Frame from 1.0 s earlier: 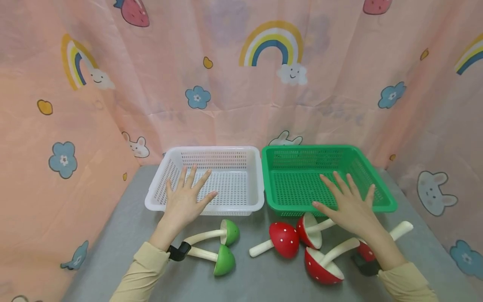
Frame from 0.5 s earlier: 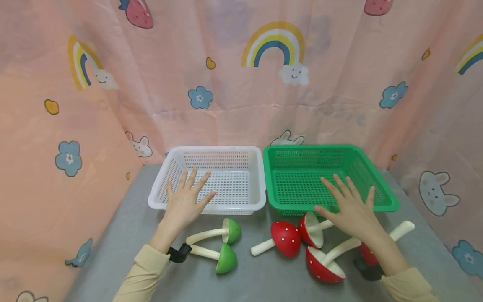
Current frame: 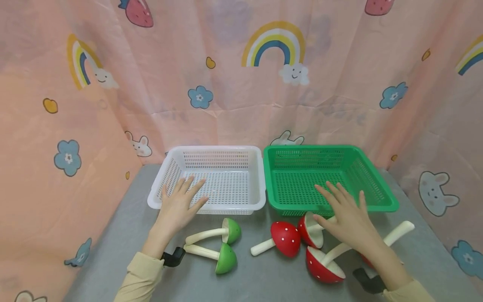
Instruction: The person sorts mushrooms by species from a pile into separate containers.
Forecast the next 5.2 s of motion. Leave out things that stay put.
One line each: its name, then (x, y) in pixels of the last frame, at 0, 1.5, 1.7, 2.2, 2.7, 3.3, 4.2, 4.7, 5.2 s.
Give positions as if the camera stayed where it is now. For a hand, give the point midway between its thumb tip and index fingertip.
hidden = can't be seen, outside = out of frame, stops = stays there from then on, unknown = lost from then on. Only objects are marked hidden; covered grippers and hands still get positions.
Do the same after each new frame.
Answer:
red spotted toy mushroom: (283, 239) (283, 239) (283, 239) (280, 238) (280, 238) (279, 238) (279, 227) (276, 218) (269, 205)
left hand: (214, 189) (190, 204) stops
right hand: (320, 200) (291, 234) (289, 236) (286, 239) (284, 240) (284, 238) (284, 228) (280, 219) (272, 206)

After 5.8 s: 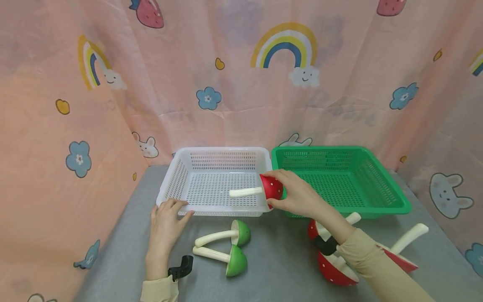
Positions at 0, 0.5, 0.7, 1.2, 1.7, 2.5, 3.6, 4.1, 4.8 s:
red spotted toy mushroom: (269, 189) (256, 188) (253, 189) (245, 194) (242, 197) stops
right hand: (272, 189) (260, 186) (257, 187) (252, 193) (250, 195) (258, 189) (303, 205) (326, 230) (333, 268)

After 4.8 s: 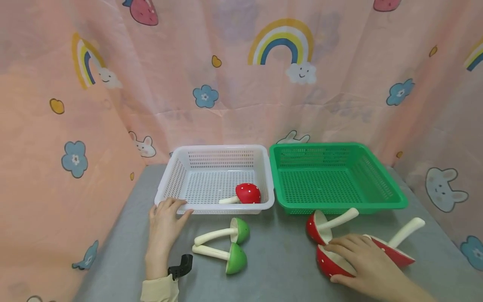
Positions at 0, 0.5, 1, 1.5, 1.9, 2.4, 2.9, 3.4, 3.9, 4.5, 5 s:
red spotted toy mushroom: (336, 262) (336, 262) (336, 264) (337, 266) (336, 267) (321, 261) (294, 236) (255, 198) (230, 186) (222, 193) (215, 194)
right hand: (332, 264) (339, 270) (343, 275) (347, 276) (346, 277) (332, 273) (305, 241) (269, 204) (242, 191) (229, 196) (225, 195)

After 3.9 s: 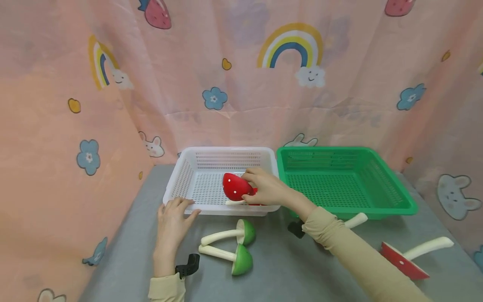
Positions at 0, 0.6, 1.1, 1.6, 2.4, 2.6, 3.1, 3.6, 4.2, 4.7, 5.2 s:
red spotted toy mushroom: (239, 187) (229, 194) (222, 195) (221, 195) (203, 193) stops
red spotted toy mushroom: (347, 224) (347, 224) (347, 224) (347, 224) (347, 224) (347, 224) (347, 224) (347, 224) (347, 224) (332, 232) (331, 233)
right hand: (249, 193) (235, 197) (232, 196) (237, 192) (266, 193) (275, 196) (299, 207) (319, 225) (332, 236) (337, 238) (341, 240)

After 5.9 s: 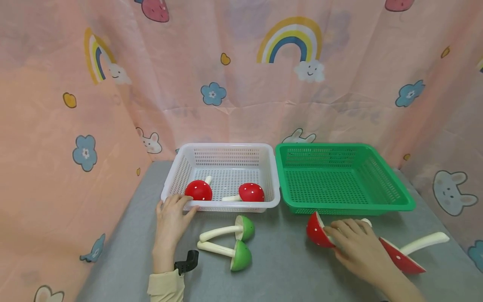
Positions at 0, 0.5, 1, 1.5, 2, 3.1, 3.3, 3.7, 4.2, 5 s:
red spotted toy mushroom: (321, 230) (306, 223) (284, 202) (262, 177) (245, 172) (239, 174) (241, 173) (249, 172) stops
right hand: (336, 239) (319, 229) (301, 210) (276, 186) (256, 177) (241, 174) (245, 173) (263, 173) (287, 182) (338, 209)

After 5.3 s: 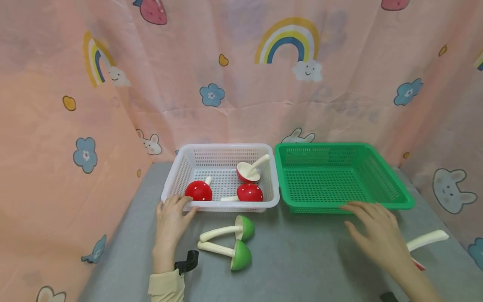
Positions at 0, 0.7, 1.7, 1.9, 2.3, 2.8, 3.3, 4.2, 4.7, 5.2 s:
red spotted toy mushroom with wide cap: (410, 250) (410, 250) (395, 250) (394, 250) (393, 249) (390, 243) (362, 228) (292, 194) (264, 186) (244, 179)
right hand: (349, 215) (380, 239) (393, 255) (394, 253) (394, 254) (391, 245) (368, 233) (302, 200) (272, 192) (250, 182)

